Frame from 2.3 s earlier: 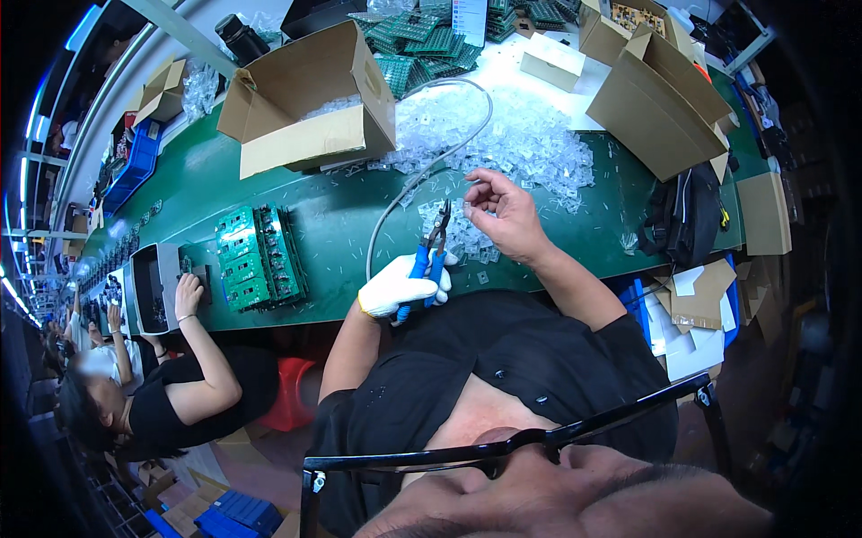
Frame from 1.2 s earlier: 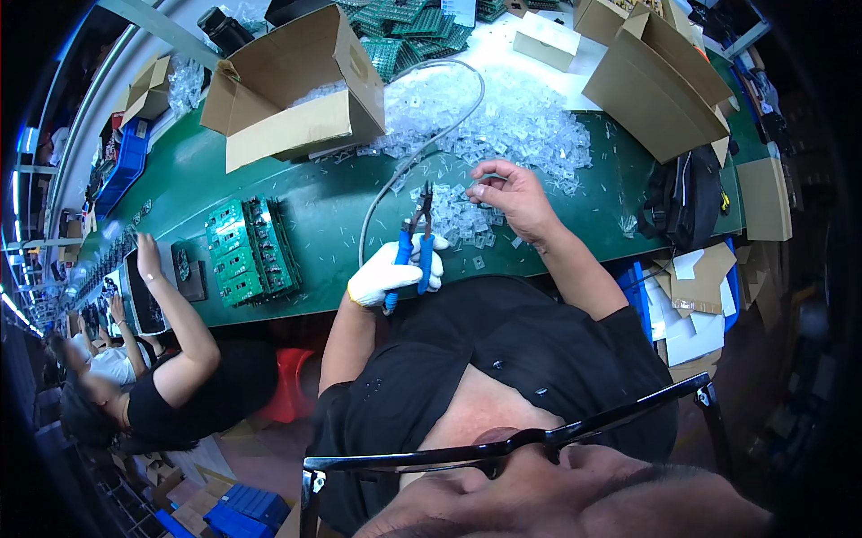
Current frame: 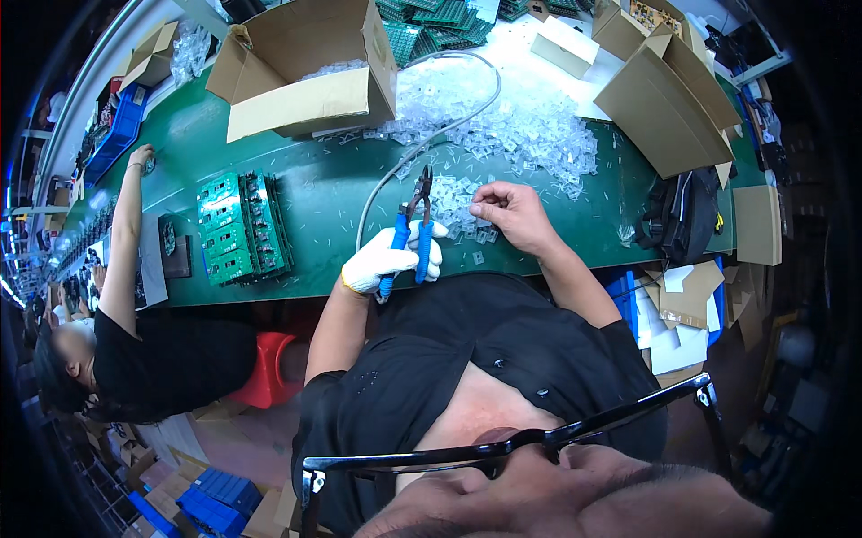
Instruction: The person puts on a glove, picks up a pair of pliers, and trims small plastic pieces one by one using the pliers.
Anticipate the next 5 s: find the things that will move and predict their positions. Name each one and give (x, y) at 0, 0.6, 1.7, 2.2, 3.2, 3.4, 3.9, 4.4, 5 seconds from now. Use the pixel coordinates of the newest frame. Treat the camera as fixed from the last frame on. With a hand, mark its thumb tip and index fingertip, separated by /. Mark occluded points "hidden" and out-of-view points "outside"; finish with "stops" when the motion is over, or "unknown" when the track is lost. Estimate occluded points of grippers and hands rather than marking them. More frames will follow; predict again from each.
blue-handled cutting pliers: (417, 218) (420, 218) (418, 216) (421, 218) (428, 222) (434, 225) (440, 229) (422, 222) (424, 221)
small clear plastic piece: (474, 206) (475, 205) (469, 186) (472, 185) (469, 189) (466, 190) (468, 192) hidden hidden
right hand: (473, 208)/(473, 204) (475, 211)/(479, 206) (476, 182)/(469, 175) (481, 177)/(473, 177) (474, 192)/(474, 155) (470, 191)/(473, 149) (474, 194)/(479, 145) (476, 220)/(472, 201) (511, 175)/(508, 159)

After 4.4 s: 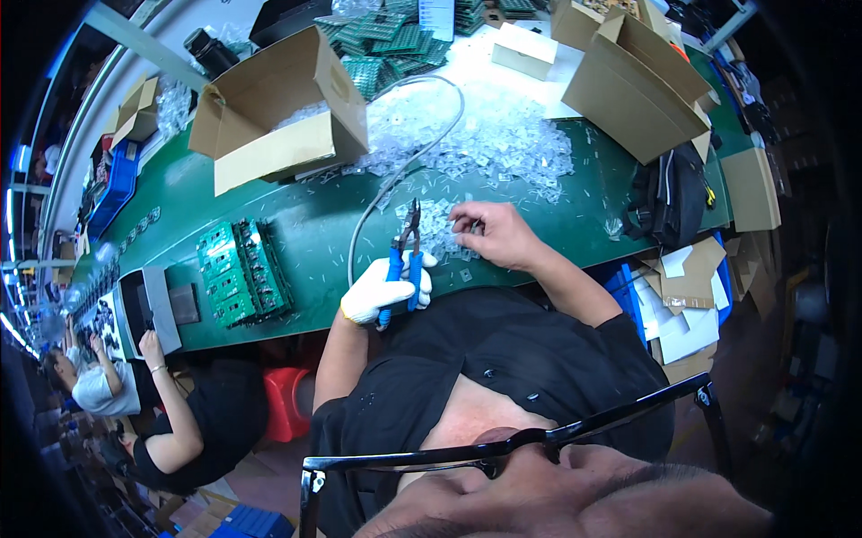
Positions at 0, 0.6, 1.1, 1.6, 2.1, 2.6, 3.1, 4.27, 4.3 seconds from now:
small clear plastic piece: hidden (481, 176) (455, 202) (445, 209) (443, 210) hidden hidden hidden hidden
small clear plastic piece: hidden hidden hidden hidden hidden hidden (487, 170) (445, 203) (442, 205)
right hand: (460, 239)/(453, 220) (489, 189)/(485, 173) (459, 202)/(455, 190) (451, 209)/(449, 179) (446, 213)/(446, 182) (456, 227)/(453, 207) (492, 179)/(489, 166) (448, 205)/(437, 191) (447, 205)/(437, 190)

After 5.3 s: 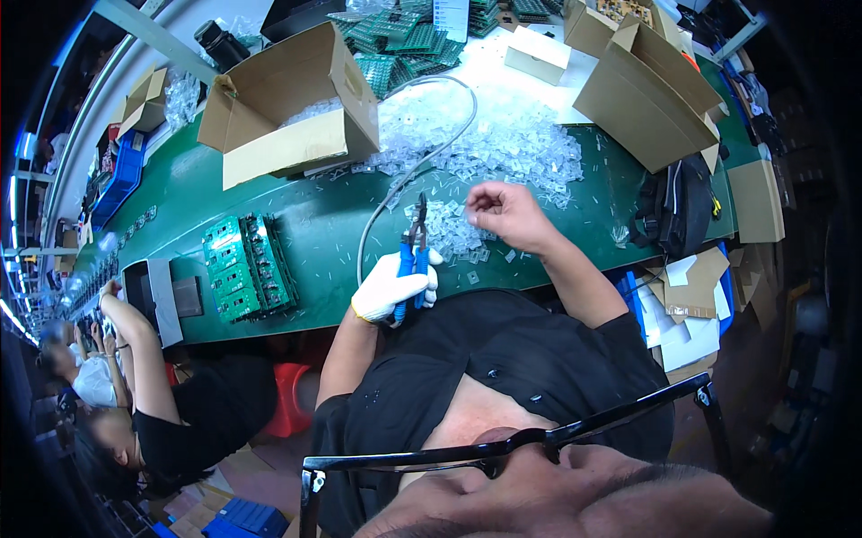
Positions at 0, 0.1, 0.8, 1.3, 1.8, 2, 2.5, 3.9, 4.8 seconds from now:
blue-handled cutting pliers: (415, 241) (417, 244) (423, 243) (424, 242) (427, 248) (430, 248) (421, 243) (432, 247) (425, 244)
small clear plastic piece: hidden hidden (485, 177) (476, 188) (446, 209) (448, 209) hidden hidden hidden
right hand: (471, 218)/(466, 205) (476, 228)/(470, 213) (493, 181)/(487, 171) (476, 190)/(472, 182) (451, 205)/(448, 205) (451, 208)/(451, 209) (462, 222)/(464, 213) (463, 208)/(462, 183) (464, 227)/(464, 211)

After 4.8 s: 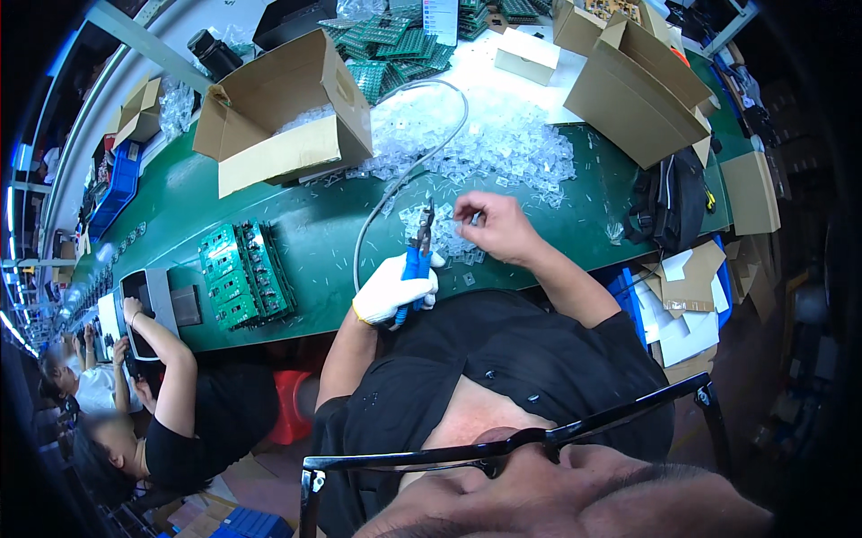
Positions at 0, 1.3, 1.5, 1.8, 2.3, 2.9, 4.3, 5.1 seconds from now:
small clear plastic piece: hidden (475, 179) (461, 190) (447, 197) (444, 206) (448, 208) hidden hidden
right hand: (459, 229)/(458, 213) (479, 179)/(471, 167) (467, 188)/(458, 176) (452, 196)/(441, 188) (444, 211)/(444, 199) (451, 210)/(450, 202) (489, 183)/(487, 174) (466, 184)/(462, 170)

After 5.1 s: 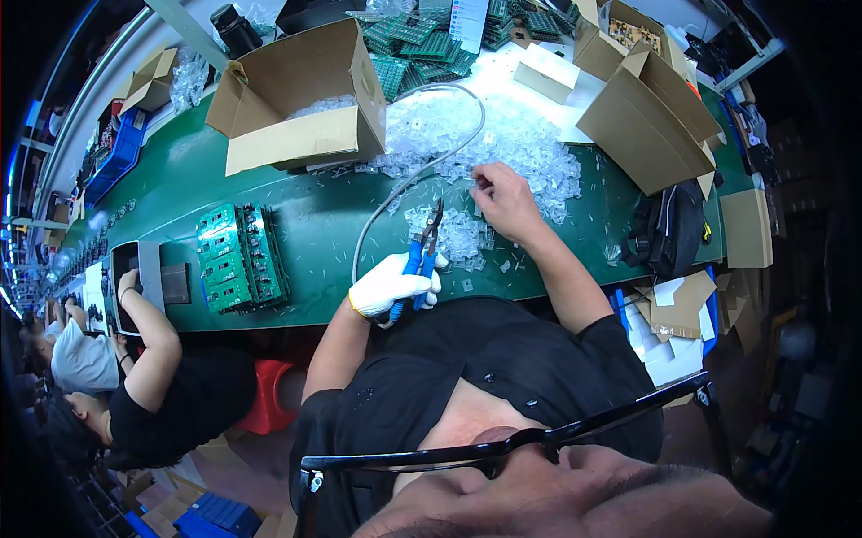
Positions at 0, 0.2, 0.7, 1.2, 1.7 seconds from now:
small clear plastic piece: (474, 186) (464, 204) (454, 212) hidden hidden
right hand: (475, 191)/(473, 176) (464, 208)/(466, 190) (459, 217)/(458, 198) (465, 233)/(463, 217) (460, 179)/(454, 167)

